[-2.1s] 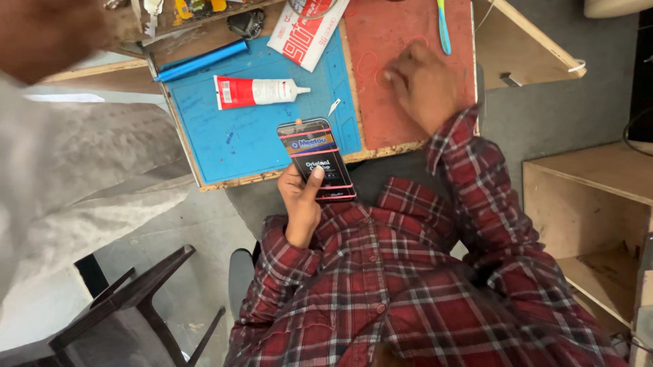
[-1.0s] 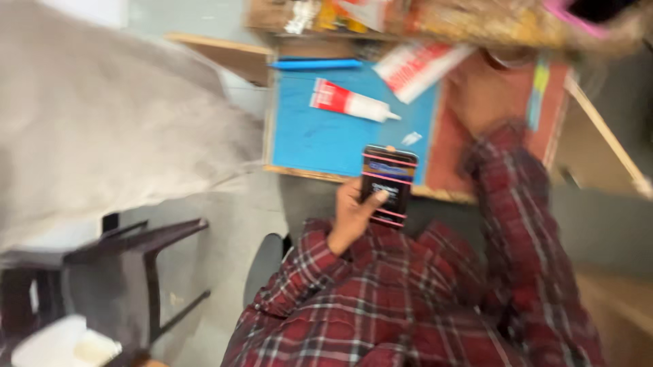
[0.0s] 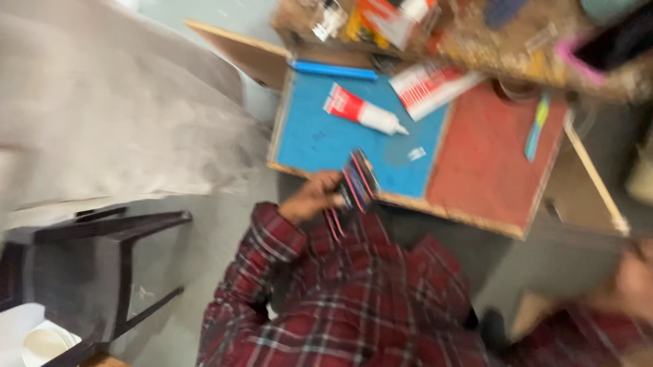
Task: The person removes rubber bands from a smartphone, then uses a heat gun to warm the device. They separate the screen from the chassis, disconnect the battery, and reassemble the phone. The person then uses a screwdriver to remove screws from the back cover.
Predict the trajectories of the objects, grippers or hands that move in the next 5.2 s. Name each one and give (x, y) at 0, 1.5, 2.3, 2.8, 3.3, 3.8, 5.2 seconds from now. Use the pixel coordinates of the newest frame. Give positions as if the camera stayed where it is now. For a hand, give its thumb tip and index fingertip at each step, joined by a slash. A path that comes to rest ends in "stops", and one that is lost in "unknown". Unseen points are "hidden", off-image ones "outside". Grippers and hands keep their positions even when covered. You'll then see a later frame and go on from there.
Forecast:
black smartphone with printed screen film: (352, 194) (395, 165) (380, 169) (414, 206) (415, 230) (421, 219) (418, 189)
pink rubber band: hidden (383, 223) (480, 244) (454, 253) (413, 228) (410, 221) (402, 218)
left hand: (345, 200)/(361, 184) (378, 186)/(377, 171) (375, 196)/(380, 170) (380, 218)/(391, 195) (390, 238)/(403, 221) (393, 227)/(410, 207) (409, 210)/(411, 198)
right hand: outside (395, 296)/(397, 271) (585, 290)/(578, 237) (437, 285)/(457, 189) (402, 254)/(414, 197) (435, 229)/(437, 213) (420, 204)/(422, 195)

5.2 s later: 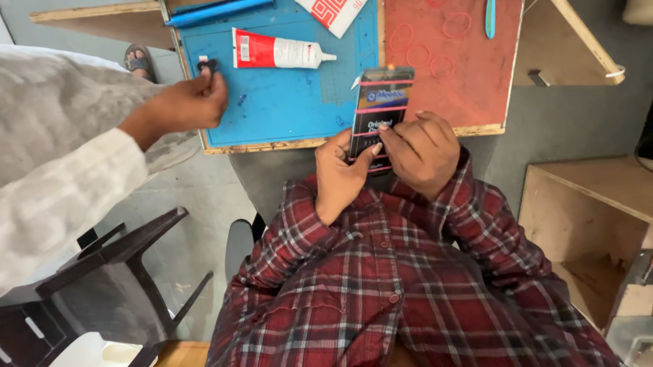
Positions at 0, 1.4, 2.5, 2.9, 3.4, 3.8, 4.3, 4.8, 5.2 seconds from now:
black smartphone with printed screen film: (380, 119) (351, 115) (390, 143) (387, 155) (388, 153) (385, 122) (384, 126) (386, 124) (382, 134)
pink rubber band: (371, 158) (356, 158) hidden hidden hidden (374, 163) (376, 167) (379, 165) (375, 189)
pink rubber band: hidden (468, 158) (422, 154) (389, 150) (385, 157) (379, 134) (380, 139) (382, 138) (381, 148)
left hand: (377, 145)/(376, 130) (348, 140)/(347, 120) (354, 160)/(357, 137) (363, 173)/(372, 152) (370, 165)/(373, 138) (375, 143)/(357, 103) (376, 147)/(357, 109) (380, 147)/(353, 101) (375, 147)/(352, 118)
right hand: (385, 136)/(383, 126) (586, 194)/(568, 200) (402, 205)/(396, 100) (382, 188)/(378, 117) (398, 157)/(395, 140) (409, 145)/(418, 133) (409, 144)/(415, 142) (412, 137)/(419, 135) (385, 168)/(384, 142)

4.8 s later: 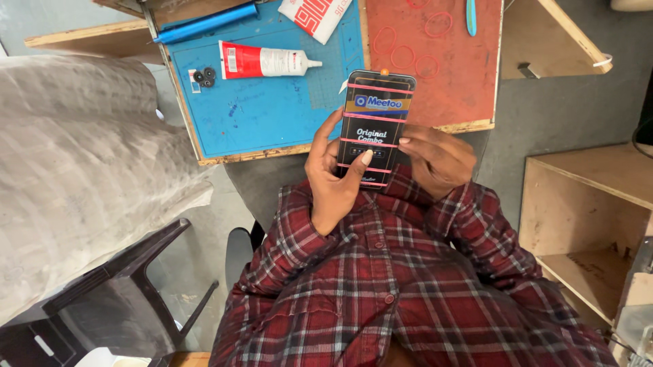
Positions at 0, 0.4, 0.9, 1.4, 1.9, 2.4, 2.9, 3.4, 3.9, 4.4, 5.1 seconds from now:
black smartphone with printed screen film: (373, 128) (371, 138) (357, 192) (361, 193) (342, 170) (300, 114) (354, 159) (372, 190) (369, 187) (354, 177) (373, 181)
pink rubber band: (369, 169) (367, 193) (365, 218) (371, 220) (342, 174) (318, 134) (333, 158) (349, 184) (367, 212) (360, 202) hidden
pink rubber band: (370, 143) (371, 152) (358, 198) (363, 201) (327, 156) (295, 115) (319, 140) (343, 167) (369, 194) (357, 184) hidden
pink rubber band: (424, 66) (424, 66) (424, 66) (392, 117) (355, 152) (371, 182) (391, 181) (390, 186) (382, 186) (367, 176) (362, 188)
left hand: (369, 151)/(339, 108) (364, 152)/(340, 124) (345, 140)/(346, 144) (355, 145)/(350, 147) (310, 117)/(312, 120) (244, 67)/(251, 56) (334, 120)/(337, 116) (387, 155)/(381, 154) (377, 149)/(381, 145) (350, 135)/(350, 131) (371, 149)/(359, 115)
right hand: (400, 140)/(407, 137) (377, 171)/(374, 145) (433, 90)/(436, 82) (404, 116)/(401, 114) (385, 191)/(392, 188) (473, 232)/(470, 219) (381, 227)/(373, 152) (376, 187)/(384, 158) (387, 182)/(391, 173) (378, 220)/(374, 193) (371, 123)/(368, 121)

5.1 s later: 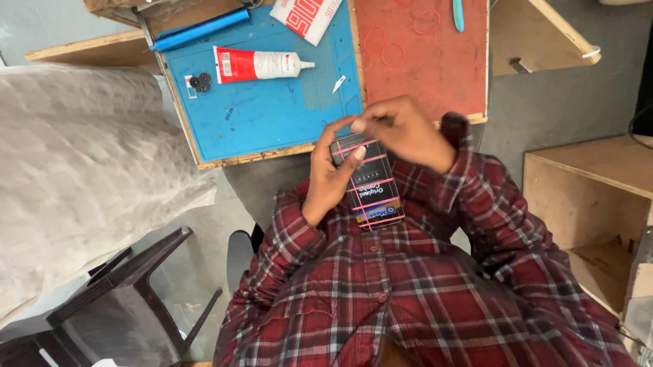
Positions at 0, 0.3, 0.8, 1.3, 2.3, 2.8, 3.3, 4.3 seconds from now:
black smartphone with printed screen film: (367, 181) (367, 184) (367, 188) (332, 157) (352, 173) (366, 190) (356, 184) (339, 155)
pink rubber band: (355, 189) (354, 192) (355, 198) (351, 195) (342, 190) (343, 195) (345, 200) (330, 164)
pink rubber band: (425, 21) (426, 29) (368, 135) (345, 143) (379, 179) (384, 188) (367, 183) (351, 146)
left hand: (363, 150)/(351, 117) (362, 148)/(362, 138) (358, 144)/(357, 131) (291, 110)/(295, 115) (346, 133)/(346, 129) (381, 153)/(376, 151) (356, 145)/(359, 144) (301, 121)/(325, 91)
right hand: (363, 124)/(360, 123) (427, 34)/(428, 29) (383, 143)/(382, 143) (386, 208)/(400, 189) (372, 214)/(368, 160) (372, 179)/(375, 160) (391, 191)/(384, 178) (381, 178)/(376, 157)

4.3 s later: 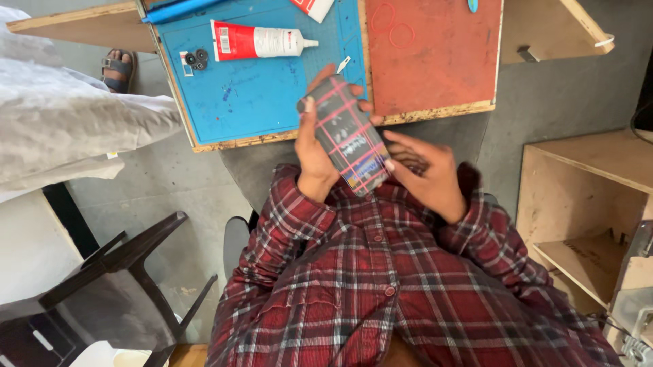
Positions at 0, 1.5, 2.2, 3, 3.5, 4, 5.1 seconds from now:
black smartphone with printed screen film: (347, 137) (362, 169) (368, 131) (423, 36) (431, 27) (437, 11) (437, 11)
silver phone with exposed battery: hidden (157, 160) (157, 160) (289, 83) (296, 91) (343, 81) (324, 97)
pink rubber band: (336, 147) (351, 186) hidden hidden hidden hidden hidden
pink rubber band: (359, 127) (376, 170) (388, 120) (440, 32) hidden hidden hidden
left hand: (307, 99)/(333, 67) (350, 124)/(353, 124) (353, 94)/(356, 88) (309, 120)/(265, 67) (304, 114)/(277, 75) (327, 114)/(289, 36) (292, 118)/(332, 35)
right hand: (388, 163)/(384, 141) (409, 48)/(411, 39) (387, 144)/(381, 114) (422, 46)/(427, 18) (452, 31)/outside (373, 88)/(370, 61) (369, 126)/(363, 106)

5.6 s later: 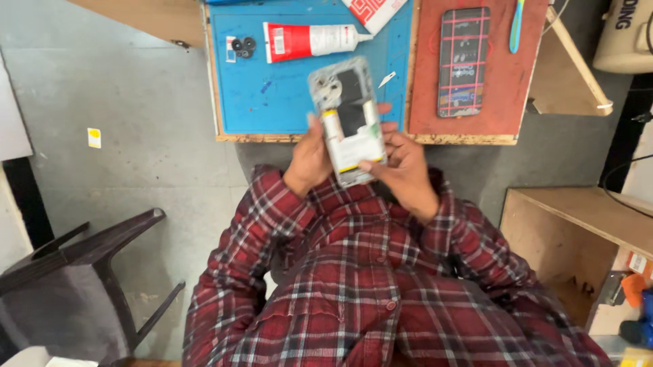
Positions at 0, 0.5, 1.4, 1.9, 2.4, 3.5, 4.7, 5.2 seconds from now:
black smartphone with printed screen film: (463, 63) (463, 63) (349, 99) (332, 92) stops
silver phone with exposed battery: (348, 121) (308, 134) (326, 195) (326, 186) (326, 180) (316, 157) (457, 105) (462, 102)
blue pen-style screwdriver: hidden hidden hidden hidden hidden (477, 42) (501, 121) (479, 170)
left hand: (309, 115)/(365, 91) (306, 120)/(314, 96) (334, 199)/(353, 186) (335, 188)/(352, 176) (335, 180)/(351, 153) (322, 152)/(327, 115) (412, 124)/(405, 78) (430, 181)/(435, 150)
right hand: (364, 164)/(367, 145) (451, 88)/(467, 67) (375, 130)/(362, 88) (315, 31)/(311, 22) unknown

